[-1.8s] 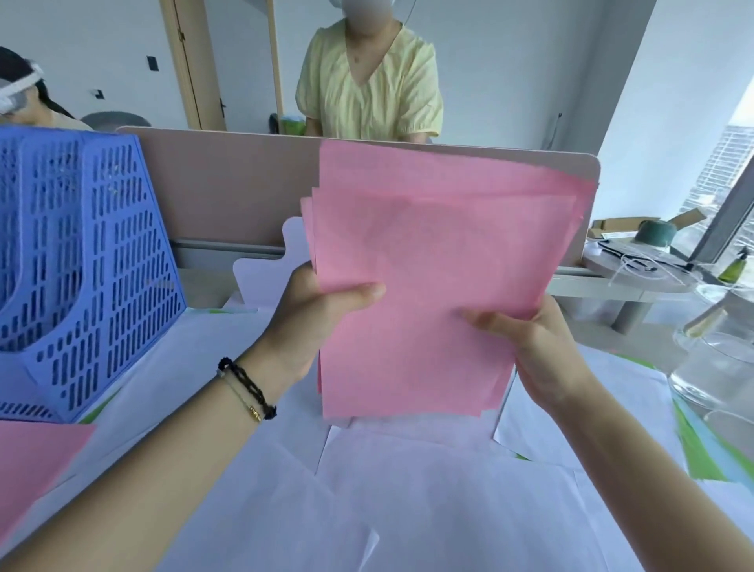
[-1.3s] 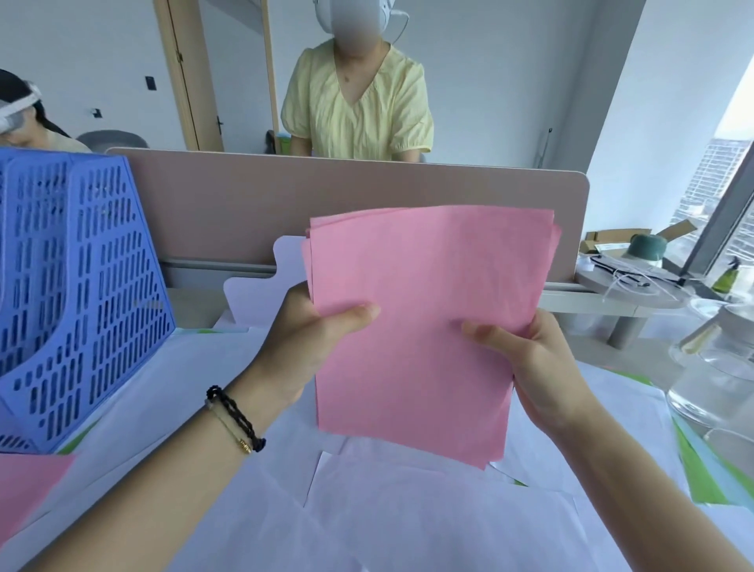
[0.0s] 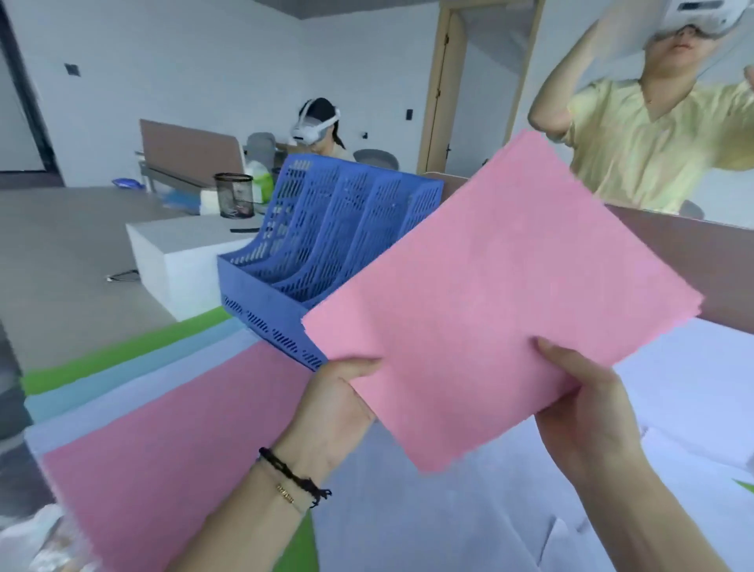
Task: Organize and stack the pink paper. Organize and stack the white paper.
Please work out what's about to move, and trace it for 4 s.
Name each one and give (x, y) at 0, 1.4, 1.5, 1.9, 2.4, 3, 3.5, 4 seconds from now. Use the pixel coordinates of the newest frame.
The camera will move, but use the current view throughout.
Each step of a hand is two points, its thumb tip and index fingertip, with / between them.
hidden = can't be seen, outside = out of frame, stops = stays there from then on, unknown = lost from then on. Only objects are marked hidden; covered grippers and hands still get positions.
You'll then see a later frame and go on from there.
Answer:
stack of pink paper: (495, 301) (218, 451) (216, 451) (223, 428) stops
stack of white paper: (507, 501) (507, 501) (507, 501) (507, 501) (461, 496) (542, 507) (599, 542) (624, 547)
left hand: (387, 365)/(411, 354) (64, 472)/(85, 430) (46, 467)/(62, 427) (41, 437)/(62, 407) (346, 434)/(364, 419) (476, 483)/(447, 405) (478, 477)/(452, 405) (437, 430)/(418, 394)
right hand: (532, 346)/(532, 317) (341, 408)/(337, 383) (345, 406)/(337, 386) (350, 404)/(340, 386) (420, 479)/(430, 415) (631, 502)/(652, 473) (609, 552)/(612, 478) (644, 542)/(677, 496)

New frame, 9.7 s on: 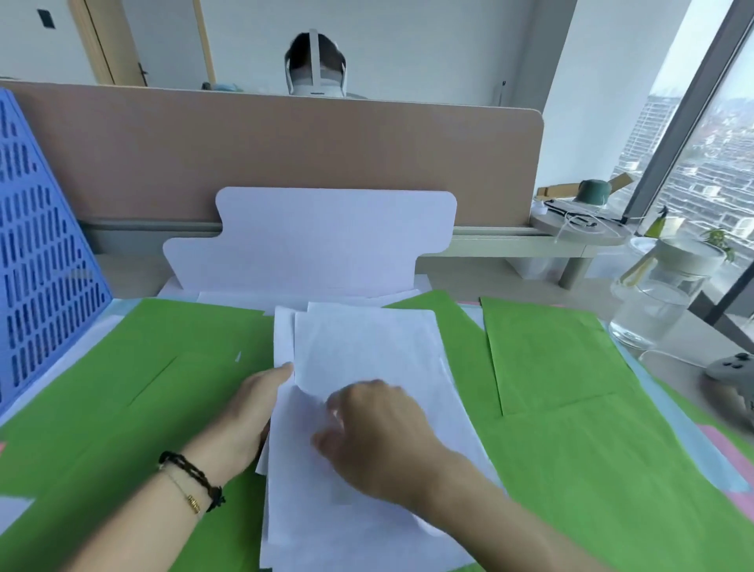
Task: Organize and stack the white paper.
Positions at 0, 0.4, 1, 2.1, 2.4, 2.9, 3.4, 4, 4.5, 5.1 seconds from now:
stack of white paper: (365, 425) (374, 430) (377, 198) (391, 286) (385, 277) (239, 188) outside outside hidden hidden
left hand: (298, 361)/(313, 378) (323, 388)/(322, 378) (310, 244)/(301, 194) (307, 345)/(315, 322) (295, 346)/(308, 325) (60, 373)/(79, 329) outside unknown
right hand: (320, 430)/(336, 432) (422, 405)/(429, 389) (452, 207)/(445, 177) (431, 329)/(423, 294) (414, 305)/(409, 292) (211, 260)/(212, 227) outside outside outside outside

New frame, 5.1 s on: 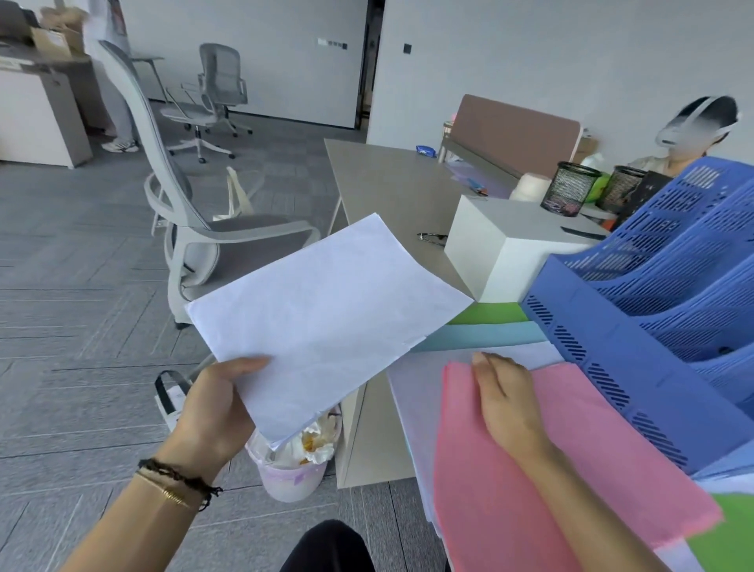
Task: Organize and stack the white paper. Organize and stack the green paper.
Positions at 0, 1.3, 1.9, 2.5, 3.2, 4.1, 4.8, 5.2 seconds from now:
stack of pink paper: (548, 472) (558, 473) (538, 476) (544, 506) outside stops
stack of white paper: (328, 321) (428, 401) (430, 359) (685, 423) stops
stack of green paper: (730, 537) (730, 537) (730, 537) (730, 537) (730, 537) hidden outside hidden
left hand: (267, 367)/(274, 339) (426, 397)/(441, 392) (418, 400)/(442, 388) (389, 362)/(399, 346) outside outside outside outside
right hand: (479, 355)/(490, 385) (485, 324)/(518, 363) (458, 364)/(472, 387) (496, 382)/(484, 383) outside unknown

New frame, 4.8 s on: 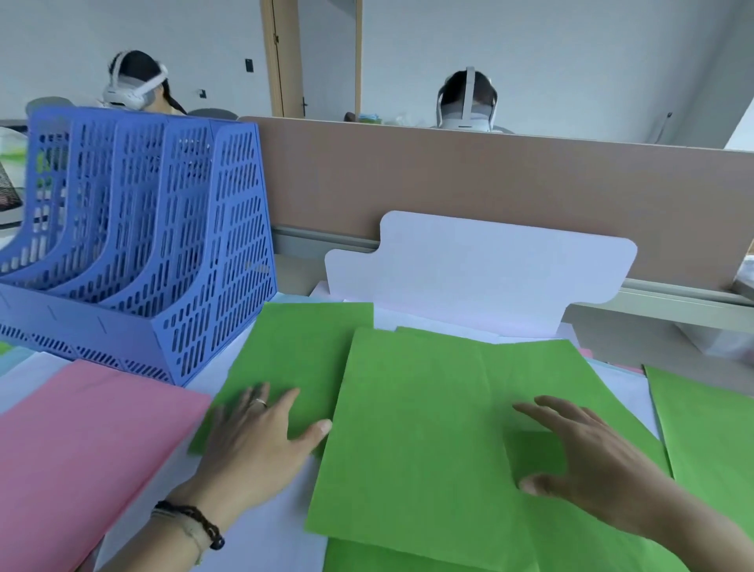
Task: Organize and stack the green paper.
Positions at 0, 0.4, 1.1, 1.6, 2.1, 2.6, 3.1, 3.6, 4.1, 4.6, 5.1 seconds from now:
stack of green paper: (430, 442) (427, 439) (410, 427) (428, 428) (427, 426) (429, 434) (437, 440) (439, 440) (422, 447) (434, 445) (390, 440)
left hand: (327, 413)/(298, 376) (352, 445)/(314, 379) (329, 437)/(319, 378) (334, 423)/(314, 381) (352, 422)/(320, 380) (371, 447)/(350, 370) (381, 380)/(353, 340) (364, 364)/(359, 360) (376, 379)/(373, 372) (404, 425)/(375, 365) (332, 404)/(333, 388)
right hand: (514, 482)/(516, 390) (552, 457)/(528, 398) (484, 361)/(459, 331) (506, 409)/(525, 388) (536, 430)/(570, 383) (494, 447)/(499, 404) (503, 462)/(516, 395) (509, 462)/(520, 394) (503, 453)/(502, 395) (519, 470)/(520, 392) (528, 463)/(541, 396)

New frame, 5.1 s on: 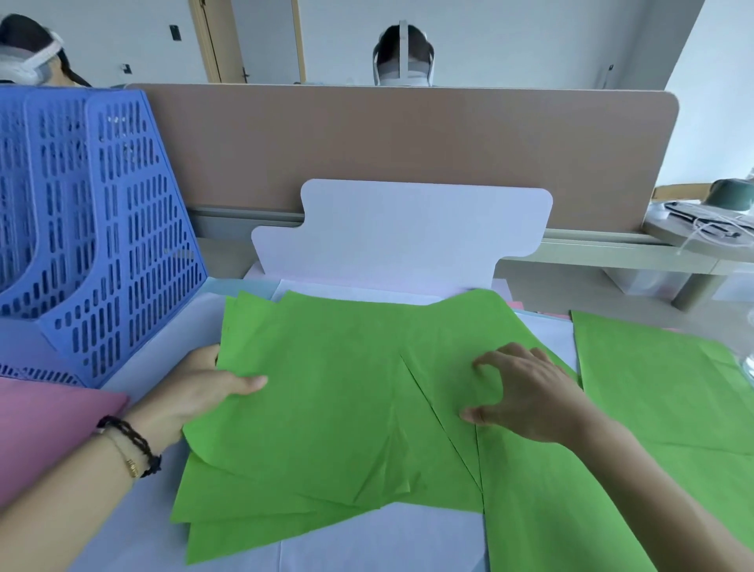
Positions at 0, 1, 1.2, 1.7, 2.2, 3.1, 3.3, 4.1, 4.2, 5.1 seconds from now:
stack of green paper: (330, 413) (381, 416) (383, 413) (379, 406) (350, 325) (573, 430) (676, 452) (707, 469) (723, 467) (575, 226)
left hand: (260, 386)/(261, 370) (316, 365)/(324, 349) (318, 352)/(322, 336) (352, 340)/(345, 333) (303, 326)/(302, 308) (538, 390)/(511, 359) (601, 391)/(568, 368) (644, 367)/(604, 349) (676, 370)/(612, 357) (507, 238)/(508, 200)
right hand: (452, 416)/(469, 352) (355, 380)/(393, 391) (408, 389)/(426, 377) (411, 410)/(425, 373) (569, 462)/(563, 378) outside outside outside outside (638, 274)/(643, 251)

